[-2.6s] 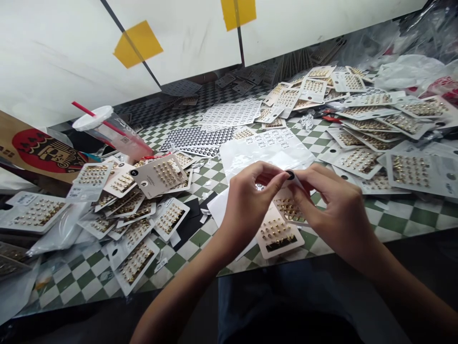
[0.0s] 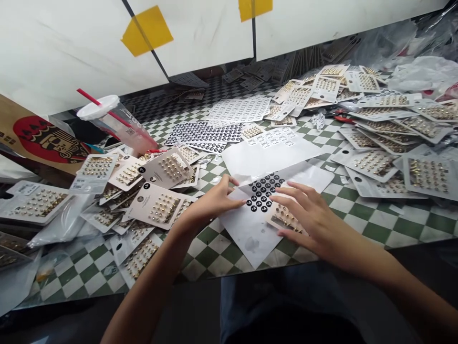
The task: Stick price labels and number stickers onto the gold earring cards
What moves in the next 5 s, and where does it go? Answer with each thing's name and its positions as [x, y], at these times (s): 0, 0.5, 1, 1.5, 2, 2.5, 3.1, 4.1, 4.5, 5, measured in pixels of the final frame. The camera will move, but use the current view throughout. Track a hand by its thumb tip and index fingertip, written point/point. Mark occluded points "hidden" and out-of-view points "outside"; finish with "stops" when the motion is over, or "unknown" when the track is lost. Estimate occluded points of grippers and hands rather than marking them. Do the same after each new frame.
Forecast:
gold earring card: [290, 216] [302, 201] [302, 201] [302, 201] [302, 201] [281, 208] [279, 209] [283, 209] stops
sheet of black number stickers: [263, 208] [259, 214] [258, 214] [269, 231] stops
round black number sticker: hidden hidden hidden hidden [254, 192] [255, 188] [288, 186] stops
left hand: [248, 200]/[240, 187] [248, 201]/[243, 175] [247, 201]/[246, 176] [248, 189]/[244, 187] [256, 193]/[254, 191] [255, 193]/[254, 190] [280, 192]/[287, 185] [282, 184]/[286, 174] [287, 185]/[288, 174] [287, 187]/[284, 178]
right hand: [278, 225]/[270, 202] [254, 201]/[255, 203] [256, 202]/[254, 204] [267, 190]/[265, 196] [308, 201]/[320, 185] [293, 199]/[299, 189] [287, 197]/[286, 188] [290, 199]/[286, 186] stops

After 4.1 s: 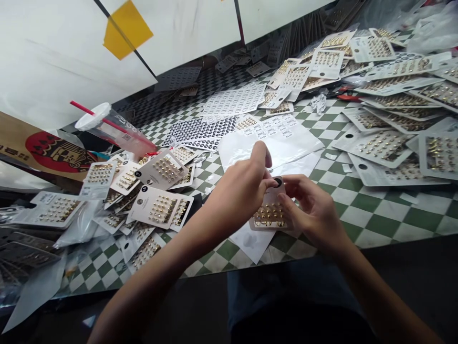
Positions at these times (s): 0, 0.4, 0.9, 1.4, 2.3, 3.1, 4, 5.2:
gold earring card: [270, 207] [271, 208] [273, 209] [279, 217] [277, 241] [273, 226] [279, 238] [281, 241]
round black number sticker: [278, 182] [278, 181] [278, 183] [286, 189] [283, 199] [276, 191] [274, 197] [270, 204]
left hand: [269, 180]/[271, 170] [275, 181]/[273, 170] [275, 183]/[271, 173] [268, 190]/[264, 198] [279, 203]/[276, 213] [270, 195]/[269, 204] [271, 203]/[272, 204] [266, 205]/[264, 206]
right hand: [280, 196]/[274, 182] [279, 196]/[274, 183] [280, 196]/[276, 183] [286, 185]/[288, 196] [291, 206]/[282, 200] [281, 203]/[276, 193] [278, 210]/[268, 204] [279, 216]/[265, 212]

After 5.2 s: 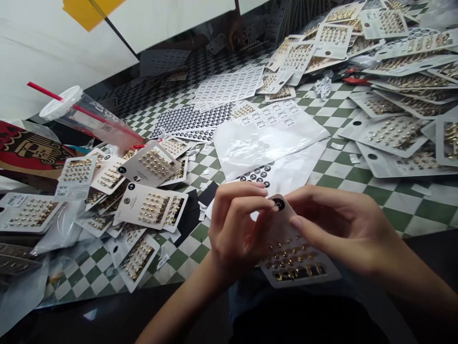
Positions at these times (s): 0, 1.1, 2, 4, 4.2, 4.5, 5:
gold earring card: [295, 248] [292, 247] [296, 245] [143, 187] stops
gold earring card: [449, 140] [449, 140] [449, 140] outside [452, 124] [349, 162] [298, 188]
left hand: [274, 206]/[273, 206] [273, 209]/[276, 204] [265, 213]/[288, 200] [216, 150]/[212, 137] [284, 158]/[288, 148] [329, 146]/[325, 144] [273, 160]/[268, 171]
right hand: [289, 217]/[273, 213] [287, 223]/[273, 216] [296, 213]/[281, 202] outside outside [365, 182]/[329, 133] [292, 141]/[289, 105]

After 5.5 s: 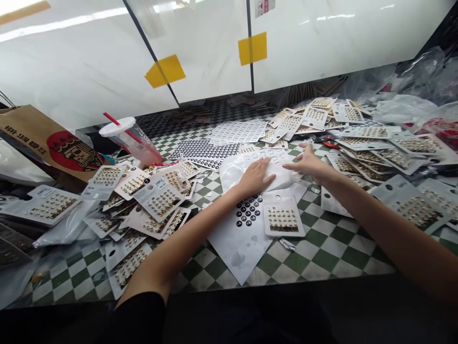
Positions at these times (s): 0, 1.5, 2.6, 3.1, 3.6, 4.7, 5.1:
gold earring card: [283, 217] [283, 217] [283, 217] [274, 216] [272, 209] [283, 240] [262, 247]
white price label sheet: [263, 172] [264, 173] [252, 164] stops
small white price label: hidden hidden [263, 180] [271, 186] [281, 197] [253, 222] [245, 230]
left hand: [276, 175]/[271, 159] [275, 156]/[271, 161] [264, 185]/[262, 192] [268, 190]/[265, 199] [276, 195]/[275, 205] [270, 202]/[275, 201] [258, 195]/[272, 194]
right hand: [279, 168]/[295, 146] [285, 173]/[277, 167] [282, 177]/[284, 168] [278, 207]/[274, 198] [280, 205]/[272, 193] [272, 196]/[268, 208] [272, 205]/[270, 204]

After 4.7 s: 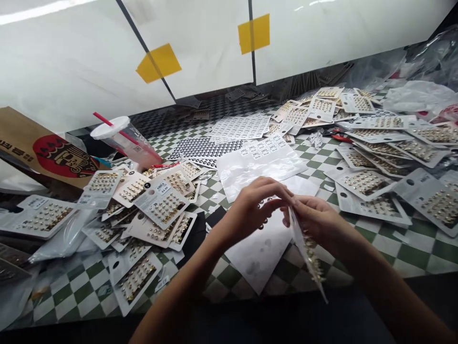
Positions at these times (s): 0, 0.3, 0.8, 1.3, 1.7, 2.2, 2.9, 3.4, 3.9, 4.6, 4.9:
gold earring card: [306, 248] [280, 255] [283, 248] [307, 212] [297, 205] [297, 205] [297, 205] [297, 205] [297, 205] [312, 207] [310, 210]
sheet of black number stickers: [261, 234] [261, 234] [261, 234] [261, 234] [253, 231] [250, 221] [263, 219] stops
small white price label: [268, 228] [259, 236] hidden hidden hidden hidden hidden hidden hidden hidden hidden
round black number sticker: hidden hidden hidden hidden hidden hidden hidden hidden [260, 186] [269, 192] [278, 195]
left hand: [290, 207]/[296, 206] [273, 198]/[289, 196] [258, 191]/[272, 191] [263, 207]/[258, 191] [240, 199]/[233, 201] [245, 193]/[236, 204] [249, 200]/[243, 208] [254, 183]/[253, 195] [259, 190]/[262, 195] [270, 193]/[267, 198] [278, 196]/[276, 202]
right hand: [292, 200]/[286, 212] [289, 208]/[284, 206] [281, 257]/[268, 222] [302, 191]/[298, 177] [256, 211]/[248, 207] [253, 199]/[251, 198] [254, 195]/[254, 200] [256, 186]/[258, 193] [262, 188]/[262, 188] [310, 190]/[314, 176] [303, 189]/[301, 188]

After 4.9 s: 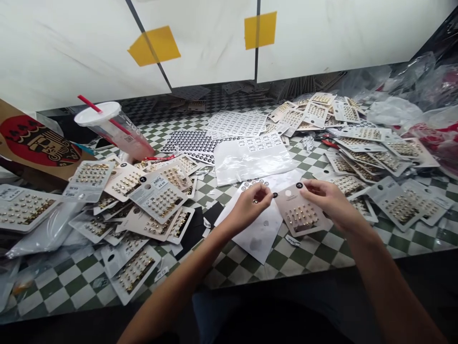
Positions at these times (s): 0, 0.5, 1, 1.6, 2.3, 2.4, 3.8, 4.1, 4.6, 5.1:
gold earring card: [301, 209] [282, 224] [282, 226] [281, 228] [282, 229] [282, 229] [263, 215] [107, 173] stops
gold earring card: [346, 185] [346, 185] [346, 185] [346, 185] [346, 185] [346, 185] [346, 185] [346, 185] [346, 185] [337, 179]
round black number sticker: [275, 195] [283, 197] [283, 198] [282, 200] [283, 201] [283, 202] hidden hidden hidden hidden
left hand: [275, 196]/[272, 201] [282, 196]/[278, 201] [281, 198]/[278, 203] [281, 200]/[276, 204] [281, 202]/[278, 206] [281, 201]/[277, 205] [243, 192]/[245, 198] [90, 178]/[93, 179] [191, 202]/[189, 189] [269, 194]/[273, 189]
right hand: [295, 190]/[293, 188] [284, 204]/[276, 201] [284, 206]/[275, 203] [282, 209]/[273, 206] [283, 209]/[275, 206] [282, 210]/[274, 206] [274, 190]/[264, 196] [297, 171]/[294, 164] [350, 176]/[362, 156] [344, 190]/[334, 184]

